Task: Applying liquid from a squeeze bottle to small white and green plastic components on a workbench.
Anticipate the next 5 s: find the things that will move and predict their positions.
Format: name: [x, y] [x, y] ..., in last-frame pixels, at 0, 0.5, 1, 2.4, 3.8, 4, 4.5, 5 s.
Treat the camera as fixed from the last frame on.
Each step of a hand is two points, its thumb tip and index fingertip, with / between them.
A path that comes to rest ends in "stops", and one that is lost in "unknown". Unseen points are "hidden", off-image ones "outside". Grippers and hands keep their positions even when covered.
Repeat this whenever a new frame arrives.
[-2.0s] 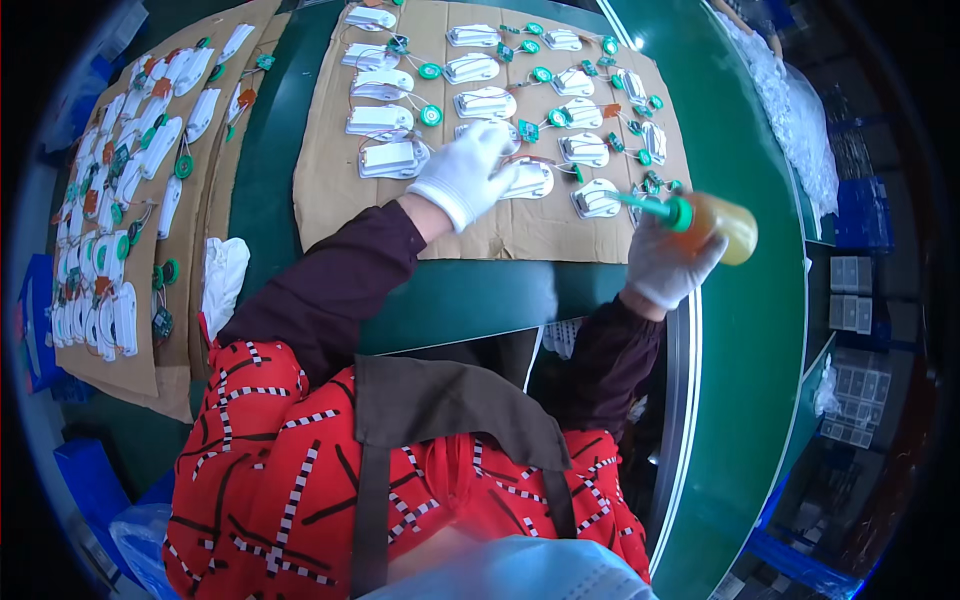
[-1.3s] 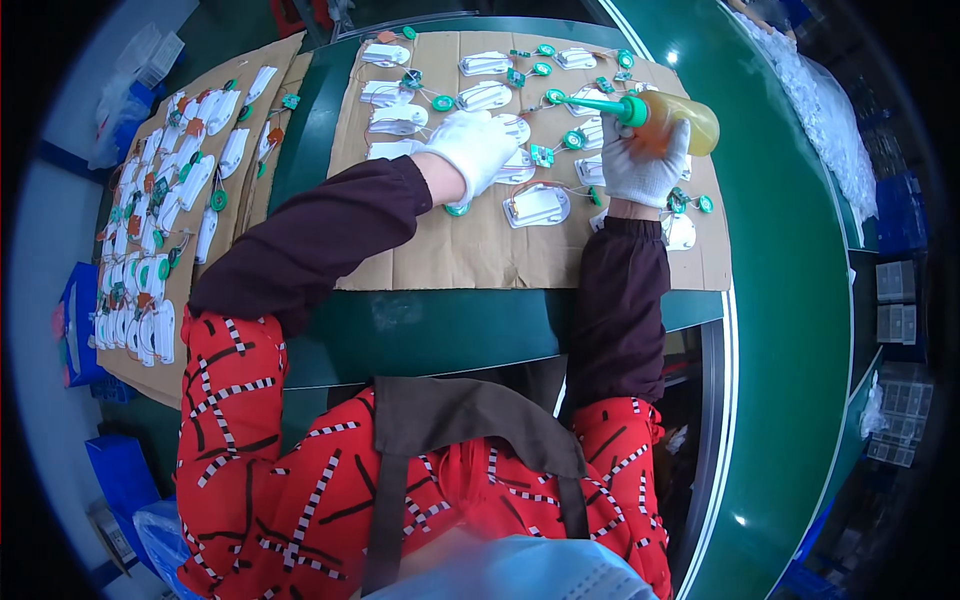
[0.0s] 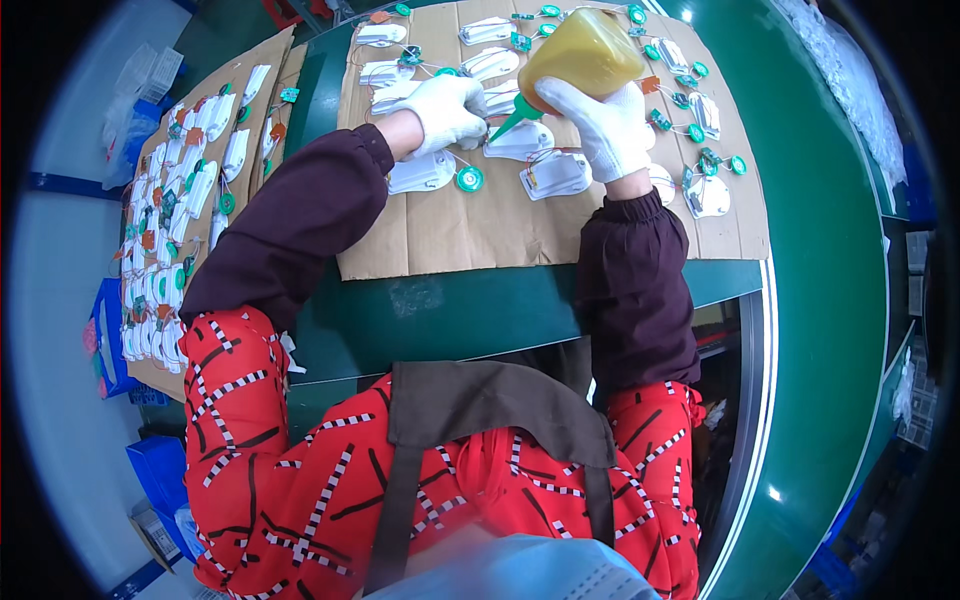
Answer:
squeeze bottle with green nozzle: [581, 63] [588, 64] [584, 62] [581, 65] [686, 76] [688, 72] [661, 67] [580, 68]
left hand: [483, 129]/[480, 123] [480, 131]/[477, 125] [482, 131]/[479, 126] [483, 132]/[477, 127] [501, 88]/[500, 79] [514, 99]/[501, 83] [482, 88]/[482, 79] [478, 85]/[487, 81]
right hand: [543, 87]/[557, 58] [554, 78]/[568, 56] [547, 81]/[565, 55] [544, 95]/[554, 61] [722, 89]/[671, 54] [720, 87]/[665, 53] [658, 65]/[646, 43] [535, 85]/[571, 57]

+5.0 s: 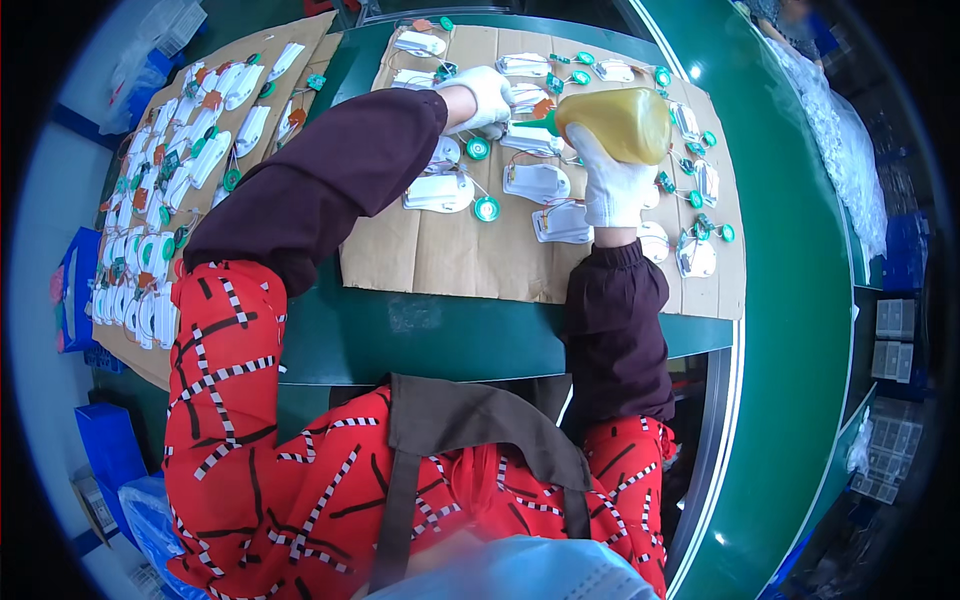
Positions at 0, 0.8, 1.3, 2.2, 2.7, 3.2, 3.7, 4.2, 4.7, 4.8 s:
squeeze bottle with green nozzle: [612, 124] [596, 124] [606, 124] [606, 124] [606, 125] [610, 125] [623, 125] [728, 166] stops
left hand: [507, 116]/[514, 113] [504, 121]/[511, 117] [503, 121]/[510, 117] [503, 121]/[510, 119] [504, 123]/[511, 119] [505, 122]/[509, 121] [507, 127]/[515, 124] [495, 83]/[510, 87] [539, 98]/[547, 64] [543, 106]/[547, 74]
right hand: [569, 132]/[605, 111] [554, 138]/[606, 109] [565, 135]/[603, 113] [566, 132]/[606, 111] [566, 130]/[611, 111] [572, 131]/[606, 112] [598, 128]/[619, 113] [750, 174]/[720, 141] stops

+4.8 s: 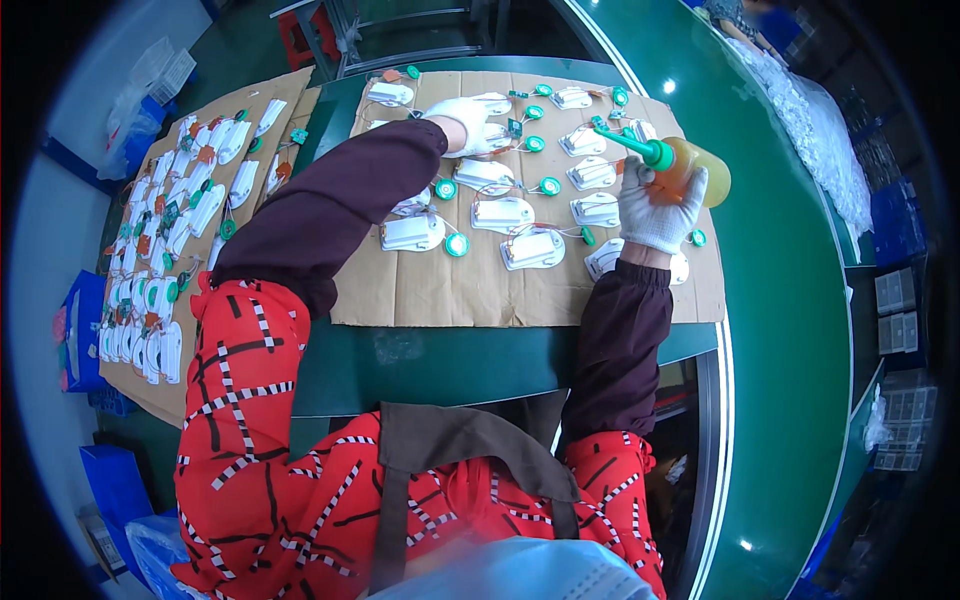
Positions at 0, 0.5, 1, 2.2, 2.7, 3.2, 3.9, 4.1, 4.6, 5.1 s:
squeeze bottle with green nozzle: [689, 169] [691, 169] [544, 85] [523, 98] [533, 101] [524, 103] [524, 101] [523, 101] [546, 96] [526, 101]
white plastic part with wired green disc: [489, 138] [483, 139] [484, 140] [477, 149] stops
left hand: [507, 140]/[509, 109] [469, 125]/[463, 111] [465, 133]/[468, 127] [455, 141]/[456, 134] [455, 143]/[454, 137] [452, 146]/[452, 140] [451, 150]/[449, 143] stops
right hand: [706, 174]/[673, 149] [707, 173]/[679, 146] [513, 100]/[535, 84] [489, 114]/[517, 96] [499, 111]/[531, 93] [489, 117]/[516, 99] [491, 117]/[520, 97] [491, 117]/[523, 97] [512, 105]/[539, 89] [491, 115]/[527, 94]

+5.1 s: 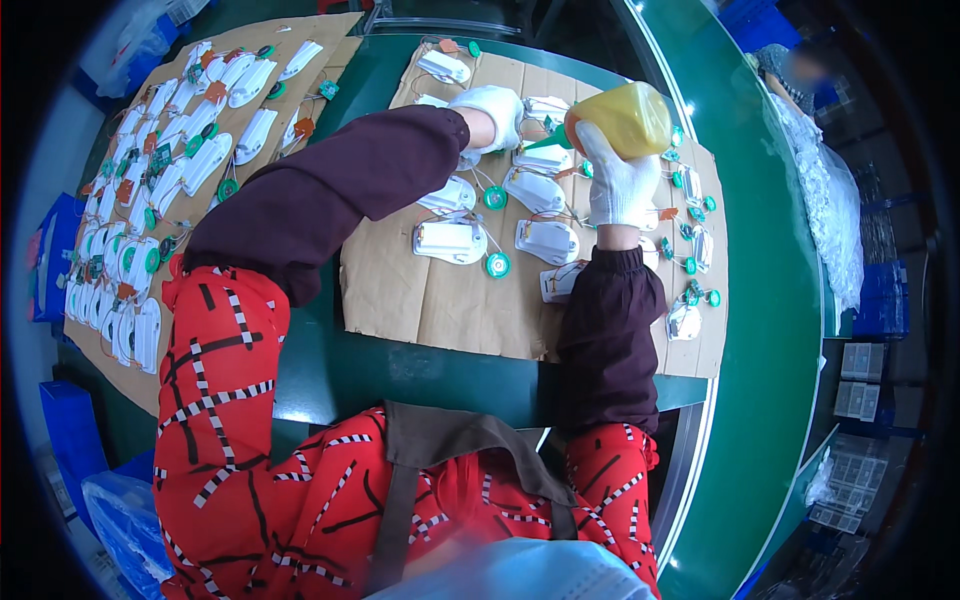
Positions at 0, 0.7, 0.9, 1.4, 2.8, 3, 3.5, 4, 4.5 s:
squeeze bottle with green nozzle: [617, 122] [744, 168] [780, 201] [780, 198] [607, 72] [609, 72] [613, 75] [603, 75] [751, 144]
left hand: [509, 141]/[505, 132] [503, 122]/[509, 115] [517, 94]/[522, 89] [535, 111]/[528, 101] [529, 101]/[529, 98] [525, 101]/[527, 97] [515, 106]/[524, 99] [516, 109]/[518, 106] [513, 107]/[521, 99]
right hand: [581, 128]/[616, 112] [729, 148]/[733, 141] [785, 196]/[770, 169] [782, 191]/[767, 166] [578, 76]/[604, 67] [578, 77]/[605, 67] [581, 77]/[607, 68] [568, 87]/[600, 70] [736, 137]/[742, 119]

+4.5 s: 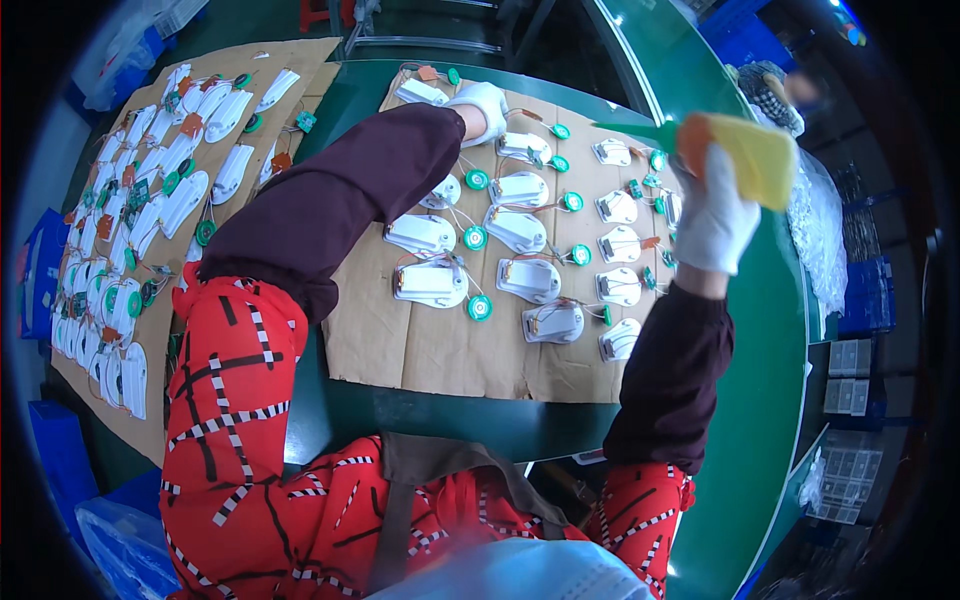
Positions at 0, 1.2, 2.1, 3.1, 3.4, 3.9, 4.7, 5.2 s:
squeeze bottle with green nozzle: [732, 156] [695, 381] [700, 403] [684, 394] [678, 393] [691, 386] [705, 433] [756, 308]
white plastic part with wired green disc: [619, 339] [635, 344] [636, 354] [630, 344] [622, 339] [629, 341] stops
left hand: [492, 129]/[499, 120] [617, 327]/[622, 320] [618, 316]/[621, 304] [611, 309]/[612, 300] [608, 307]/[609, 298] [613, 309]/[612, 300] [620, 324]/[633, 313] [630, 248]/[631, 238]
right hand: [718, 151]/[722, 131] [703, 389]/[699, 360] [699, 410]/[704, 383] [655, 388]/[689, 372] [652, 392]/[686, 377] [668, 384]/[696, 370] [714, 450]/[714, 414] [765, 323]/[755, 290]

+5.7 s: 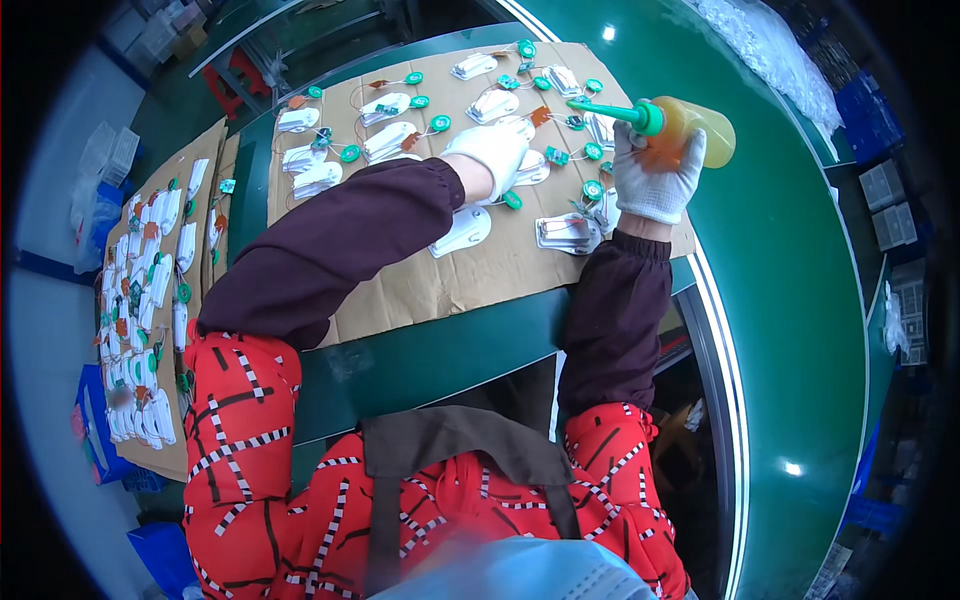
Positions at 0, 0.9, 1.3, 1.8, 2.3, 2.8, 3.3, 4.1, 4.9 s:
squeeze bottle with green nozzle: [682, 130] [615, 110] [591, 109] [572, 111] [579, 110] [584, 109] [582, 110] [599, 108] [667, 128]
left hand: [521, 164]/[517, 152] [490, 157]/[486, 154] [489, 149]/[484, 149] [486, 153]/[481, 153] [484, 156]/[478, 153] [485, 158]/[480, 155] [486, 158]/[480, 154] [486, 162]/[484, 160] [484, 119]/[487, 116]
right hand: [702, 139]/[665, 107] [590, 117]/[602, 101] [560, 127]/[577, 101] [537, 134]/[554, 110] [549, 132]/[561, 110] [555, 126]/[571, 108] [550, 128]/[566, 106] [566, 117]/[590, 105] [693, 134]/[651, 107]

